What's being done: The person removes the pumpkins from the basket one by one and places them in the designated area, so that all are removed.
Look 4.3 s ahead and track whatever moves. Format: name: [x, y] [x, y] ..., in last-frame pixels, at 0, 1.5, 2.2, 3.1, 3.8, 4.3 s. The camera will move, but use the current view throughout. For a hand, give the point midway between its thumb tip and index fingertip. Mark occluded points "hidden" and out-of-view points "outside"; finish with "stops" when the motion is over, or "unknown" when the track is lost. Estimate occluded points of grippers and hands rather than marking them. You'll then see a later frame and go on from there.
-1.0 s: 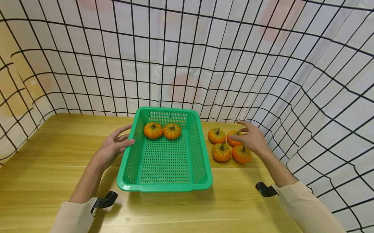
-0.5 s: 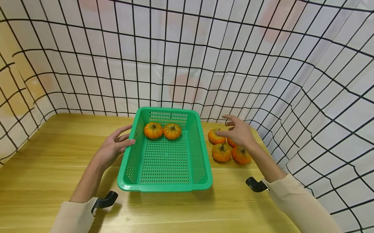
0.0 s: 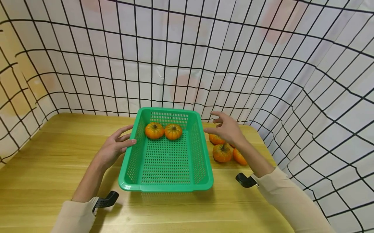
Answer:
right hand: [210, 121] [175, 113] [173, 116] [174, 121] [175, 124] [175, 125]

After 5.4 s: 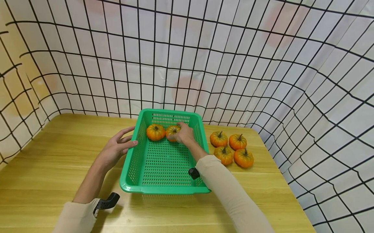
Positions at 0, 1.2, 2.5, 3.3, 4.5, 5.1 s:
small orange pumpkin: [174, 133] [175, 132] [178, 126] [187, 123] [207, 130] [215, 136]
right hand: [176, 129] [177, 129] [179, 122] [188, 120] [209, 128] [217, 133]

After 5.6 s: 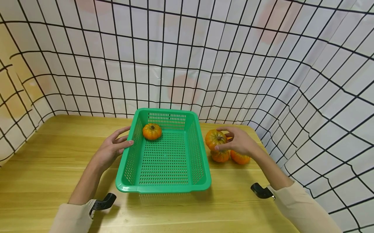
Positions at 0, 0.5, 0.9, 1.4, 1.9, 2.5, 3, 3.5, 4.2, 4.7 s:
small orange pumpkin: [216, 140] [220, 151] [222, 156] [224, 163] [225, 170] [226, 172] stops
right hand: [218, 138] [221, 148] [223, 154] [225, 161] [226, 166] [227, 169] stops

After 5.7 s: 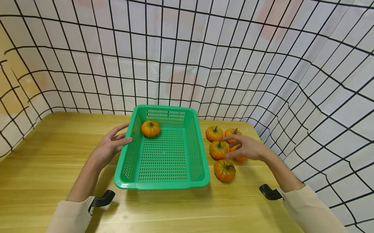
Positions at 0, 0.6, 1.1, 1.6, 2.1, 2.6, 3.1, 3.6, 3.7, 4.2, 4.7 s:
right hand: [226, 147] [219, 138] [209, 131] [199, 126] [183, 121] [172, 121] [163, 117] [156, 116] [155, 116] [154, 118] [153, 121]

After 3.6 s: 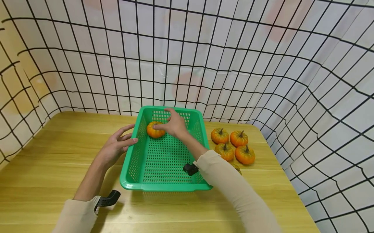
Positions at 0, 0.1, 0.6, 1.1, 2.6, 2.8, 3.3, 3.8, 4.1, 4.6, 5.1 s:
small orange pumpkin: [156, 130] [156, 130] [156, 130] [156, 130] [156, 129] [156, 129] [156, 129] [156, 129] [156, 129] [155, 126] [154, 122]
right hand: [162, 117] [161, 117] [159, 119] [158, 122] [158, 127] [158, 128] [158, 128] [159, 127] [159, 127] [157, 125] [157, 121]

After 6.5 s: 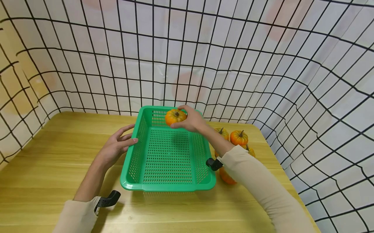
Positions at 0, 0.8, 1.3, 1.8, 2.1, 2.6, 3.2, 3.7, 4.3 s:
small orange pumpkin: [175, 118] [195, 119] [207, 124] [216, 129] [222, 133] [231, 137] [241, 141] [247, 152] [253, 163]
right hand: [177, 117] [197, 118] [209, 122] [218, 127] [223, 130] [231, 135] [242, 140] [248, 149] [253, 161]

